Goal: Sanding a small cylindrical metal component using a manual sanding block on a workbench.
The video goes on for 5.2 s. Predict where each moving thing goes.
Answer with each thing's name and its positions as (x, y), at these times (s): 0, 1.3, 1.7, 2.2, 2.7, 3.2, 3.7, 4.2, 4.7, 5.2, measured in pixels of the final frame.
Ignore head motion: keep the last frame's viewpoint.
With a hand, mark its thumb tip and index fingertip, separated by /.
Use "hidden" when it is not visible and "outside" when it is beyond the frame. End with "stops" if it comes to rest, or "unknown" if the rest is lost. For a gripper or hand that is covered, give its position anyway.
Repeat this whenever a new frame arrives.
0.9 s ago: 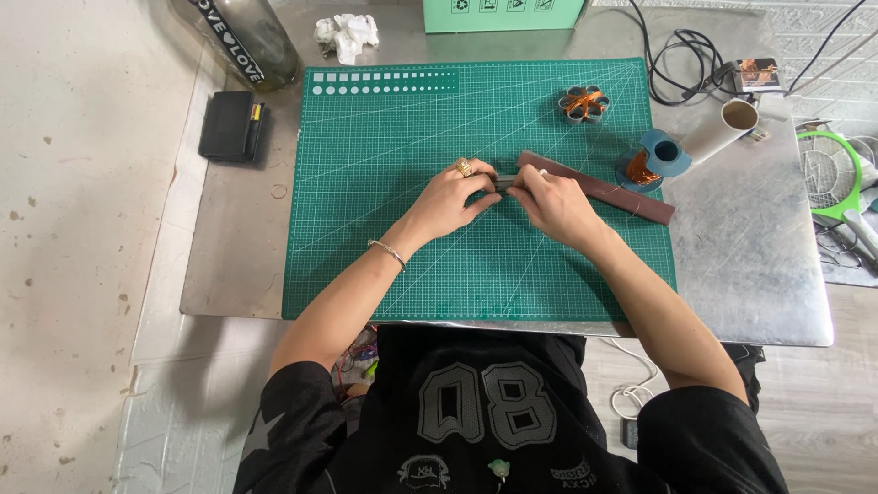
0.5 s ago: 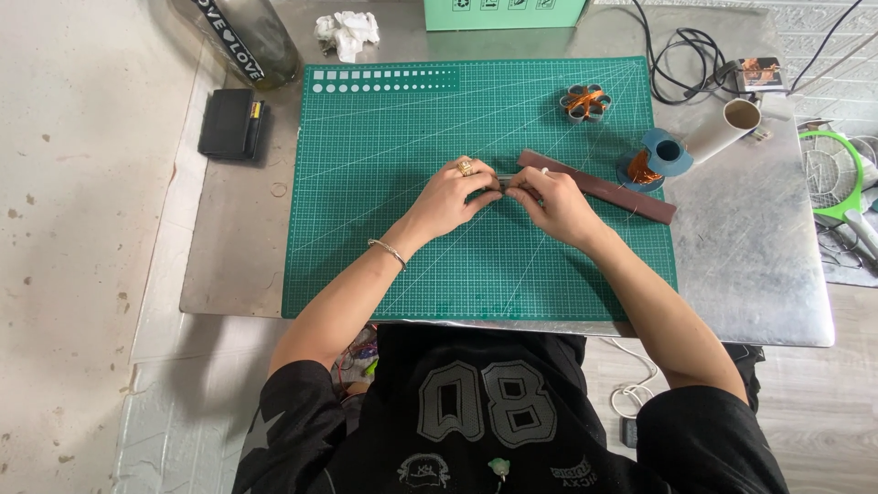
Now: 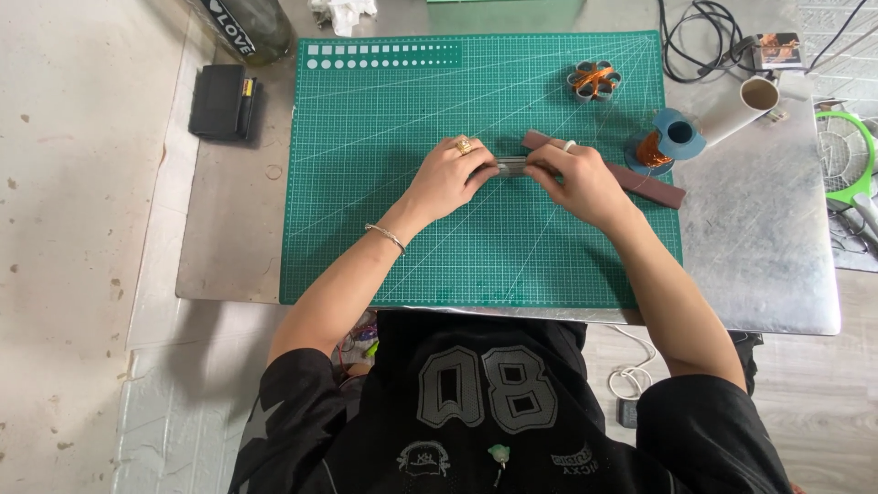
small cylindrical metal motor rotor: (509, 167) (514, 166) (509, 168) (498, 172) (491, 172) (483, 184) stops
left hand: (498, 169)/(491, 171) (501, 170)/(492, 170) (494, 188)/(491, 152) (498, 162)/(488, 139) (503, 185)/(499, 161) (494, 201)/(495, 179) stops
right hand: (528, 168)/(528, 165) (532, 165)/(530, 165) (539, 154)/(544, 157) (521, 171)/(520, 176) (537, 162)/(541, 170) (531, 181)/(533, 186) stops

